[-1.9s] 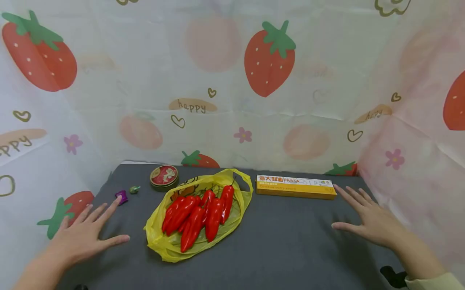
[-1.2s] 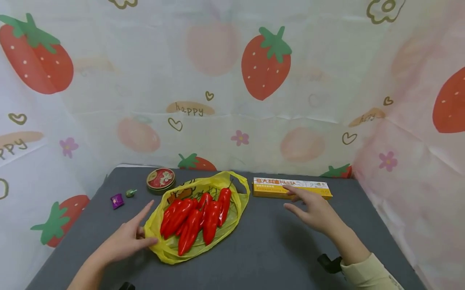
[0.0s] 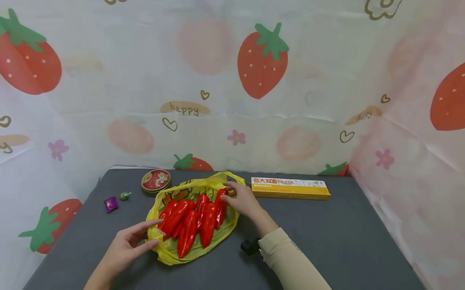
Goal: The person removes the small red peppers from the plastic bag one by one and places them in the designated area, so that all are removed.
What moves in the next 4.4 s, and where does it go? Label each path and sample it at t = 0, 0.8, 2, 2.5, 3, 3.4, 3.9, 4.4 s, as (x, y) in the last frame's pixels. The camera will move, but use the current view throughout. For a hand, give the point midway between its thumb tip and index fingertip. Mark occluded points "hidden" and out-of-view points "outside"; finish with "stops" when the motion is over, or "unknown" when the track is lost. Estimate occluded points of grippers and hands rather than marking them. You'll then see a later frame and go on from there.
small red pepper: (220, 207) (223, 207) (268, 203) (295, 209) (316, 212) (332, 217) (341, 227) (344, 231)
right hand: (219, 187) (216, 190) (257, 186) (281, 190) (301, 193) (315, 197) (323, 208) (324, 211)

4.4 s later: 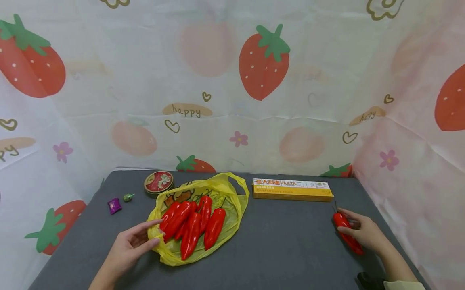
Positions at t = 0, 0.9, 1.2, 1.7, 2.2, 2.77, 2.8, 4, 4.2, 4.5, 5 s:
small red pepper: (214, 228) (214, 228) (214, 228) (214, 228) (214, 228) (214, 228) (214, 228) (215, 223) (220, 218) (233, 213) (263, 212)
right hand: (327, 213) (311, 199) (295, 198) (268, 200) (243, 204) (221, 205) (220, 205) (210, 206) (214, 199) (225, 197) (252, 195)

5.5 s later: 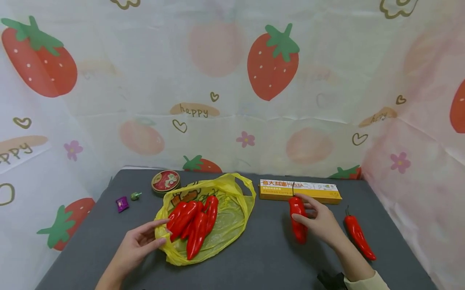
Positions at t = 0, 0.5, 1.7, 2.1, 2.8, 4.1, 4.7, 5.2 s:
small red pepper: (298, 219) (323, 226) (348, 238) stops
right hand: (286, 200) (308, 206) (327, 218) (325, 212) (288, 200) (219, 203) (200, 209) (197, 214)

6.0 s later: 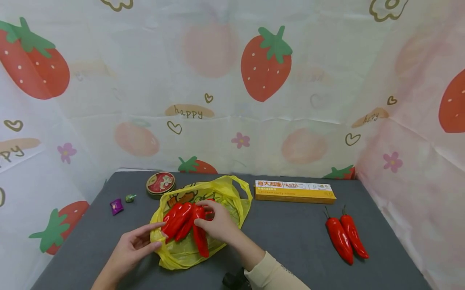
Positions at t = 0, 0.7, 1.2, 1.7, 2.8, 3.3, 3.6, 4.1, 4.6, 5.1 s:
small red pepper: (200, 232) (237, 219) (265, 223) (296, 228) (327, 239) stops
right hand: (195, 208) (228, 196) (253, 202) (284, 207) (309, 219) (308, 213) (294, 208) (260, 203) (233, 200) (211, 198)

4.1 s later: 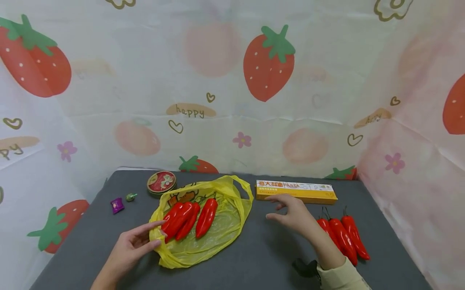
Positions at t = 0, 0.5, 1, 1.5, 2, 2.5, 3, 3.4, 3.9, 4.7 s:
small red pepper: (206, 217) (206, 217) (206, 217) (205, 218) (207, 222) (214, 222) (235, 220) (255, 223) (278, 229) (312, 237)
right hand: (261, 204) (234, 200) (212, 198) (203, 201) (203, 204) (207, 204) (227, 200) (245, 202) (267, 208) (297, 216)

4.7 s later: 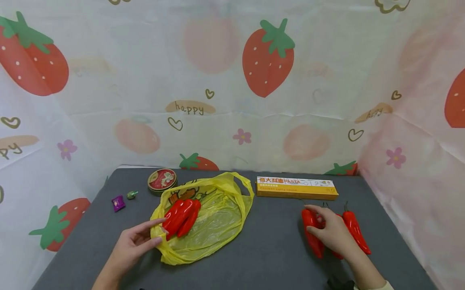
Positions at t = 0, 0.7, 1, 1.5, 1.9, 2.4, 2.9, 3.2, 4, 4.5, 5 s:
small red pepper: (179, 217) (179, 217) (179, 217) (179, 217) (179, 217) (179, 217) (179, 217) (179, 217) (177, 217) (205, 212) (234, 208)
right hand: (298, 212) (300, 216) (300, 215) (278, 205) (253, 204) (223, 202) (201, 201) (192, 197) (182, 197) (200, 187) (227, 182)

